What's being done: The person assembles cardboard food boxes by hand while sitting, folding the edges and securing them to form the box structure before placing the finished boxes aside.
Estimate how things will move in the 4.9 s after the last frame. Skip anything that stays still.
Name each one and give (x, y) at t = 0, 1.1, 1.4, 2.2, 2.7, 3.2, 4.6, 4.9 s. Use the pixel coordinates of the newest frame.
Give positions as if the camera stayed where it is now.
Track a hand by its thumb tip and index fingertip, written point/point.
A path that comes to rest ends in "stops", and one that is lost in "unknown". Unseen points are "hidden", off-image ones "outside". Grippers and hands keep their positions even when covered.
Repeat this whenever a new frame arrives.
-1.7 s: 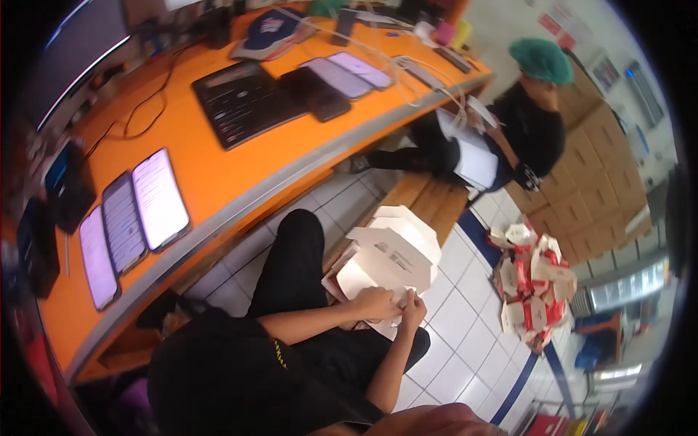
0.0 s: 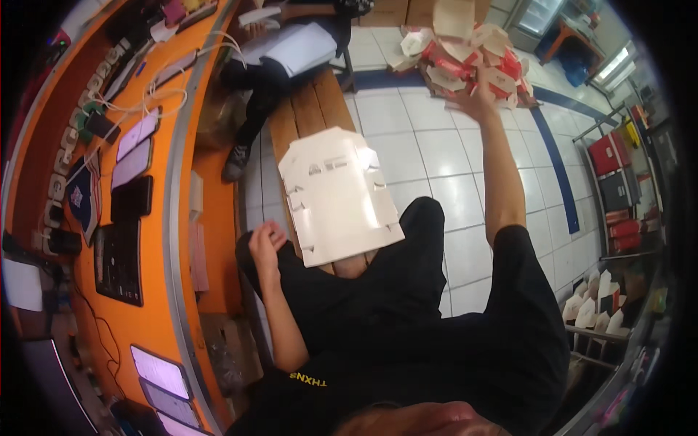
left hand: (271, 223)/(280, 221) (301, 234)/(290, 222) (298, 236)/(289, 221) (300, 234)/(288, 220) (354, 217)/(340, 207) (350, 204)/(351, 204) (315, 213)/(323, 208) (326, 210)/(327, 207)
right hand: (480, 79)/(458, 86) (380, 216)/(391, 197) (373, 215)/(390, 201) (357, 224)/(367, 205) (354, 234)/(364, 213) (387, 230)/(392, 225) (389, 217)/(389, 210) (359, 241)/(358, 224)

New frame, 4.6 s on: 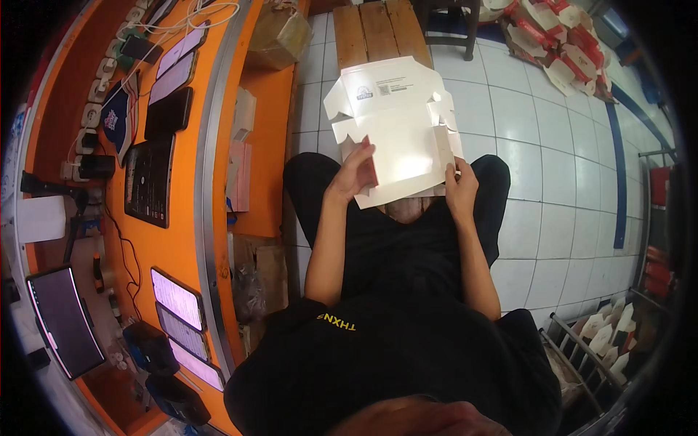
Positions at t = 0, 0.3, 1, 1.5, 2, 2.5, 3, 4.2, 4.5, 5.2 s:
red and white cardboard food box: (395, 133) (393, 133) (402, 135) (410, 138) (415, 149) (398, 145) (395, 151) hidden hidden hidden
red and white cardboard food box: hidden hidden hidden hidden hidden hidden (404, 95) (401, 125) stops
left hand: (372, 145)/(381, 141) (385, 143)/(385, 141) (374, 144)/(383, 147) (374, 143)/(373, 143) (382, 157)/(377, 166) (436, 154)/(433, 156) (421, 150)/(424, 152) (375, 165)/(359, 151) (381, 173)/(379, 153) (388, 177)/(389, 160)
right hand: (450, 165)/(451, 157) (417, 184)/(419, 165) (402, 174)/(407, 173) (389, 172)/(389, 161) (453, 134)/(468, 132) (442, 137)/(443, 140) (429, 151)/(428, 143) (436, 161)/(452, 142) (417, 172)/(429, 148) (428, 168)/(438, 147)

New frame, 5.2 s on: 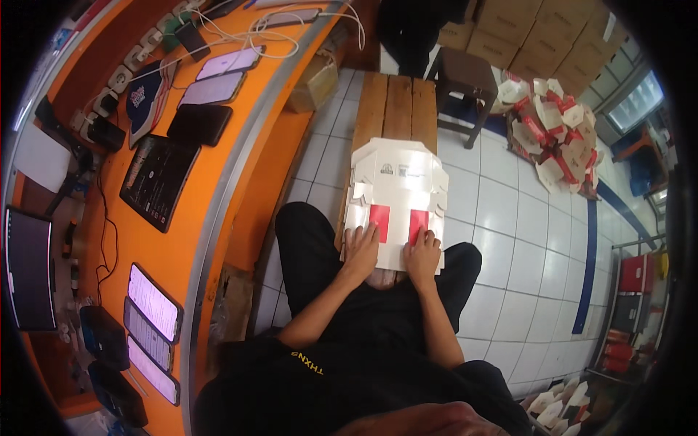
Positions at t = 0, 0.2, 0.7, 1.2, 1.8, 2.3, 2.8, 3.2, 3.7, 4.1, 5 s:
red and white cardboard food box: (397, 205) (398, 201) (394, 203) (392, 203) (392, 206) (388, 209) (394, 202) (396, 203) (400, 215) (403, 226) (393, 220)
left hand: (373, 245)/(377, 230) (402, 232)/(397, 221) (416, 218)/(418, 217) (423, 231)/(428, 225) (362, 208)/(365, 210) (386, 218)/(383, 214) (393, 220)/(390, 216) (391, 224)/(389, 219) (370, 210)/(365, 210) (376, 224)/(373, 224) (286, 372)/(288, 377)
right hand: (410, 245)/(424, 228) (411, 245)/(426, 227) (437, 253)/(453, 245) (427, 247)/(428, 240) (434, 243)/(435, 236) (398, 256)/(402, 243) (399, 245)/(403, 250) (395, 246)/(400, 249) (378, 245)/(380, 240) (374, 239)/(376, 225) (438, 218)/(436, 219)

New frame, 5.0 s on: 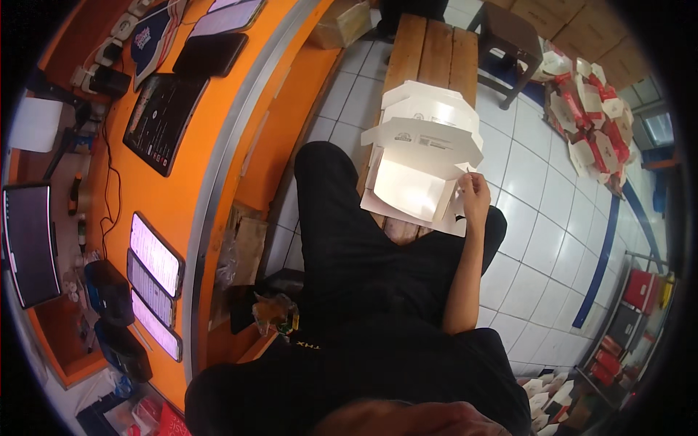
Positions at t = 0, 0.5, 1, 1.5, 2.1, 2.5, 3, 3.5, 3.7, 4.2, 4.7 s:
red and white cardboard food box: (421, 169) (419, 165) (425, 164) (434, 173) (445, 190) (525, 221) hidden (647, 195) (626, 235) stops
stack of flat cardboard box blanks: (430, 109) (430, 109) (430, 109) (430, 109) (430, 109) (430, 109) (430, 109) (433, 160) stops
left hand: (293, 319)/(295, 324) (302, 326)/(304, 330) (303, 245)/(300, 246) (445, 183)/(444, 190) (438, 179)/(443, 185) (398, 177)/(412, 185) (375, 165)/(361, 155) (384, 178)/(369, 161) (377, 174)/(368, 160) (389, 179)/(371, 152) (391, 180)/(379, 156)
right hand: (468, 174)/(466, 175) (464, 176)/(461, 177) (469, 175)/(468, 171) (459, 181)/(456, 184) (438, 190)/(440, 185) (454, 189)/(449, 179) (532, 159)/(545, 165) (450, 196)/(474, 187) (449, 198)/(461, 182) (457, 189)/(474, 183) (458, 190)/(478, 184)

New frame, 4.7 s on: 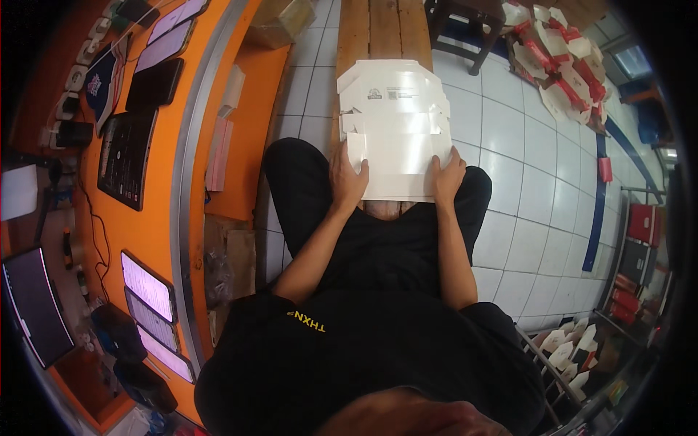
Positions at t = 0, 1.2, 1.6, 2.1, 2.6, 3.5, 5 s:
red and white cardboard food box: (395, 131) hidden hidden (392, 125) (390, 124) (391, 125) (392, 112)
stack of flat cardboard box blanks: (395, 133) (407, 157) (401, 119) (393, 126) (391, 126) (388, 132) (388, 132)
left hand: (364, 162)/(347, 141) (360, 148)/(356, 138) (360, 139)/(351, 131) (356, 146)/(344, 141) (353, 145)/(341, 136) (375, 160)/(361, 138) (419, 154)/(423, 142)
right hand: (435, 159)/(454, 149) (452, 154)/(462, 148) (442, 139)/(453, 138) (430, 140)/(444, 136) (429, 142)/(444, 138) (416, 160)/(426, 140) (426, 154)/(430, 150)

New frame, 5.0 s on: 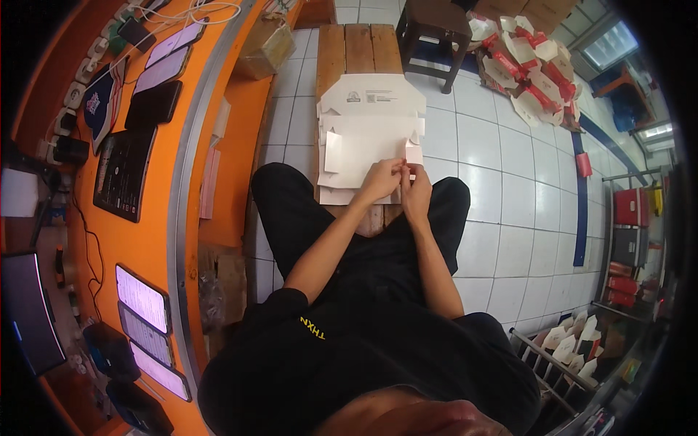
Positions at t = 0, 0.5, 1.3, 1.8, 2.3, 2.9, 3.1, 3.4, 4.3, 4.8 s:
red and white cardboard food box: (371, 133) (367, 146) stops
left hand: (399, 170)/(402, 159) (333, 152)/(341, 155) (253, 213)/(264, 204) (246, 213)/(257, 203) (225, 224)/(232, 211) (210, 204)/(233, 178) (228, 186)/(259, 162) (313, 159)/(318, 162) (342, 155)/(353, 153) (359, 162)/(359, 159)
right hand: (405, 170)/(408, 166) (413, 172)/(415, 168) (415, 159)/(419, 150) (415, 161)/(413, 154) (398, 142)/(394, 133) (335, 152)/(323, 152) (390, 152)/(364, 148) (414, 161)/(382, 152) (367, 203)/(367, 186) (370, 200)/(373, 193)

